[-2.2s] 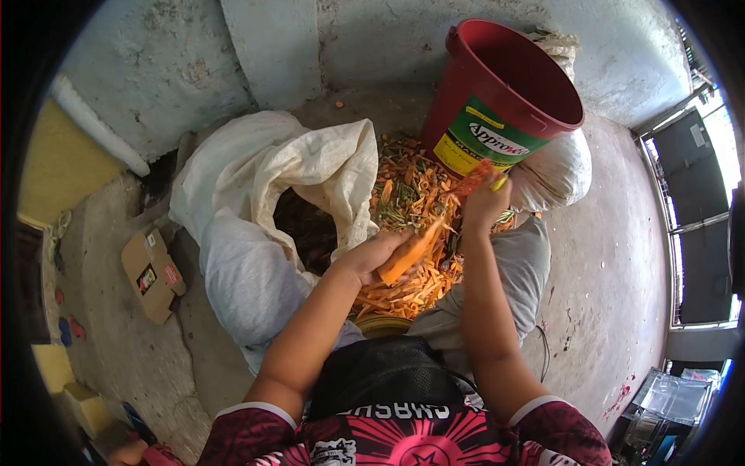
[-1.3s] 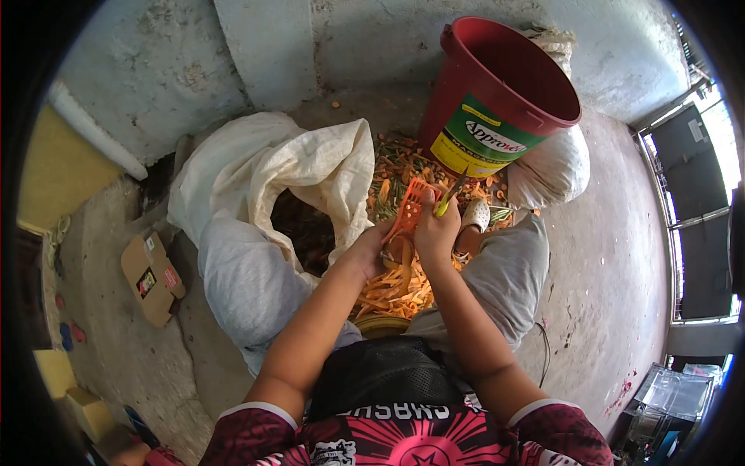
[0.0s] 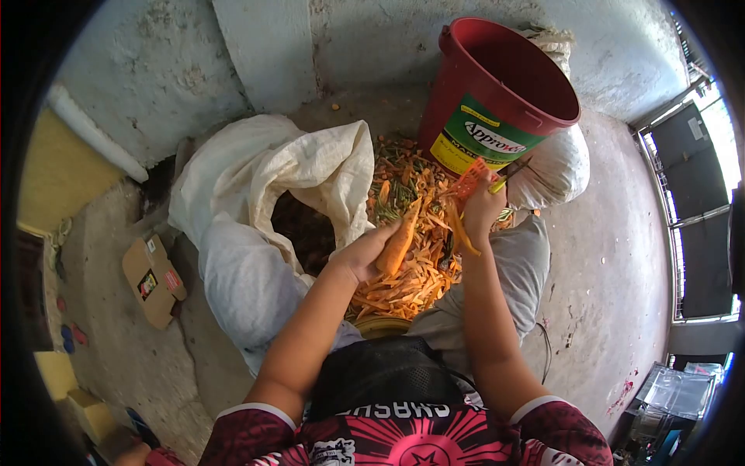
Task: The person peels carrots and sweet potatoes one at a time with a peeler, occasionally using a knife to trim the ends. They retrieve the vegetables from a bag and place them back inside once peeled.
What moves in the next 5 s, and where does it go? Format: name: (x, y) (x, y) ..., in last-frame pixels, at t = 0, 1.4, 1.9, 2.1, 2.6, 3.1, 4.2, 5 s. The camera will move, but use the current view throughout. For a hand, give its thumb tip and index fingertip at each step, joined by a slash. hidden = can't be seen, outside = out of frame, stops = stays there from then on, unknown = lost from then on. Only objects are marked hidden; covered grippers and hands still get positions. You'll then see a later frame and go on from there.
peeled carrot: (398, 242) (392, 237) (396, 247) (399, 248) (378, 214) (388, 234) (401, 252) (568, 43)
orange plastic peeler: (468, 182) (438, 196) (442, 193) (478, 181) (404, 264) (401, 265) (428, 249) (466, 200)
yellow-handled knife: (502, 182) (478, 191) (480, 190) (513, 183) (410, 232) (408, 236) (447, 215) (474, 174)
left hand: (399, 216)/(413, 233) (391, 210)/(409, 222) (397, 217)/(415, 235) (402, 225)/(421, 243) (375, 224)/(375, 204) (383, 246)/(377, 239) (407, 274)/(400, 261) (547, 31)/(542, 7)
right hand: (486, 174)/(480, 175) (460, 181)/(455, 183) (469, 177)/(467, 181) (498, 172)/(493, 174) (404, 240)/(412, 243) (401, 249)/(406, 251) (431, 219)/(425, 221) (471, 180)/(472, 176)

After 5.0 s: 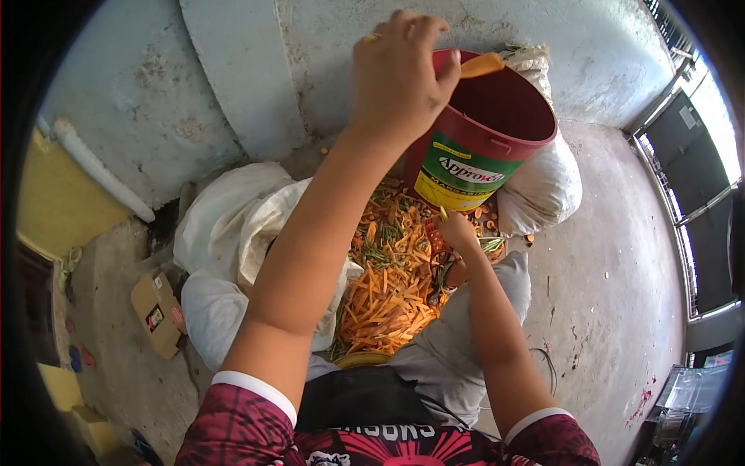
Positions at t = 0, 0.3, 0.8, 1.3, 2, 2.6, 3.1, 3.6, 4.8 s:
thick carrot: hidden hidden hidden hidden hidden hidden hidden (270, 232) (367, 281)
orange plastic peeler: (435, 238) (439, 229) (397, 214) (390, 210) (390, 208) (388, 204) (388, 203) (399, 216) (391, 307)
yellow-handled knife: (442, 211) (446, 203) (397, 191) (389, 186) (390, 186) (390, 184) (390, 182) (400, 194) (389, 276)
left hand: (453, 60)/(445, 36) (330, 225)/(321, 227) (354, 326)/(348, 323) (250, 292)/(247, 278) (248, 270)/(247, 266) (254, 260)/(248, 251) (266, 279)/(266, 276) (254, 207)/(264, 207) (366, 300)/(356, 280)
right hand: (439, 218)/(441, 213) (438, 212)/(440, 210) (392, 198)/(401, 198) (383, 191)/(392, 193) (382, 191)/(391, 187) (382, 188)/(391, 189) (382, 186)/(390, 185) (395, 201)/(402, 199) (384, 283)/(389, 280)

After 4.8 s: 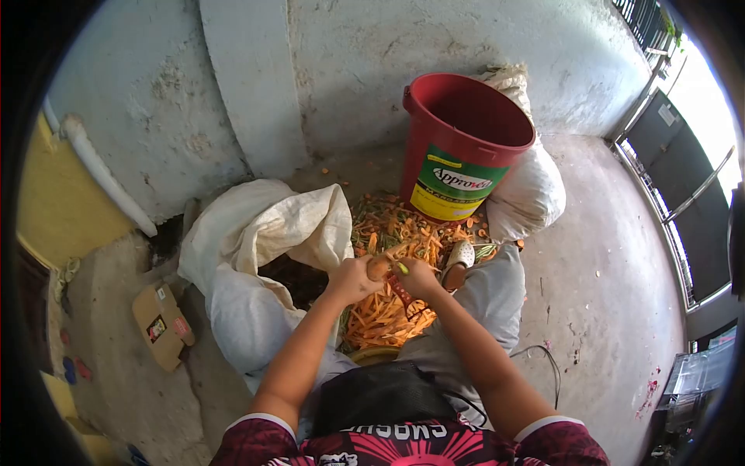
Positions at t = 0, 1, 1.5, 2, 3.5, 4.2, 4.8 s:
thick carrot: (381, 266) (323, 248) (347, 257) (353, 260) (369, 261) (372, 264) (379, 277)
orange plastic peeler: (402, 292) (366, 296) (368, 299) (369, 306) (377, 239) (434, 193) (421, 200)
yellow-handled knife: (398, 264) (380, 277) (388, 267) (389, 276) (405, 229) (461, 187) (445, 194)
left hand: (381, 282)/(371, 266) (313, 233)/(316, 234) (347, 251)/(341, 245) (362, 259)/(359, 253) (361, 244)/(379, 248) (364, 246)/(383, 255) (375, 256)/(392, 270)
right hand: (394, 270)/(398, 269) (371, 277)/(374, 277) (370, 274)/(367, 274) (372, 289)/(374, 288) (392, 220)/(391, 224) (445, 181)/(442, 188) (436, 187)/(440, 189)

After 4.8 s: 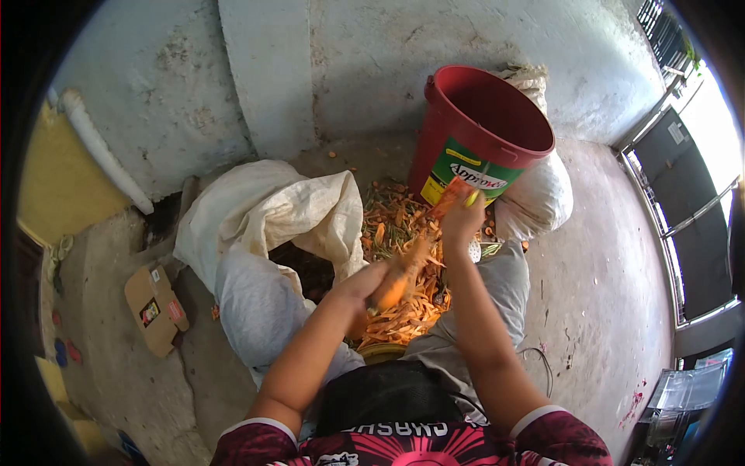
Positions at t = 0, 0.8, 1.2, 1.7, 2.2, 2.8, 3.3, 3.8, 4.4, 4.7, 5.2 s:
thick carrot: (399, 277) (398, 275) (389, 256) (392, 265) (409, 277) (390, 262) (396, 267) (385, 260) (385, 266) stops
orange plastic peeler: (448, 199) (445, 204) (423, 225) (405, 237) (447, 193) (400, 233) (423, 217) (449, 211) (395, 245) stops
yellow-handled knife: (474, 196) (470, 198) (455, 219) (431, 233) (469, 187) (429, 229) (446, 208) (475, 207) (422, 236) (436, 232) (426, 237)
left hand: (397, 256)/(412, 271) (397, 253)/(411, 267) (381, 242)/(399, 250) (386, 241)/(403, 248) (400, 251)/(416, 268) (382, 243)/(400, 249) (389, 251)/(403, 260) (377, 246)/(393, 253) stops
right hand: (465, 187)/(468, 190) (464, 193)/(468, 193) (441, 212)/(438, 216) (422, 223)/(426, 222) (463, 183)/(468, 185) (413, 220)/(415, 220) (437, 205)/(442, 203) (464, 201)/(463, 204) (413, 226)/(412, 233) (422, 224)/(422, 235) (417, 232)/(426, 223)

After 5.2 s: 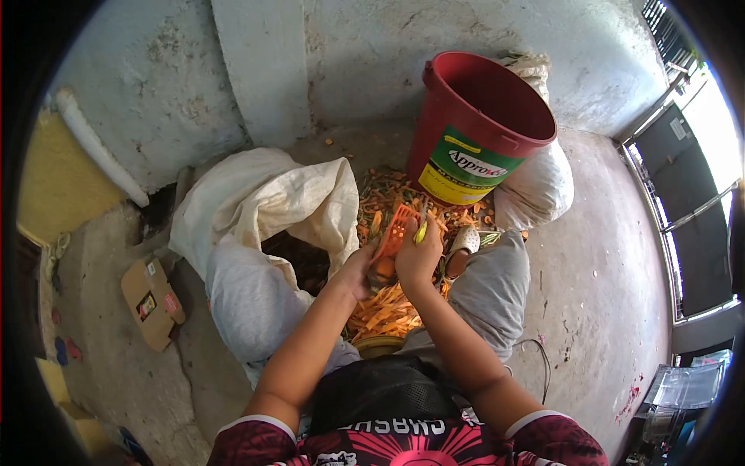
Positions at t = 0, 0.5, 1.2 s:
orange plastic peeler: (396, 233) (419, 201) (425, 201)
yellow-handled knife: (423, 227) (441, 192) (454, 195)
right hand: (413, 222)/(422, 213) (433, 193)/(439, 188) (435, 188)/(432, 195)

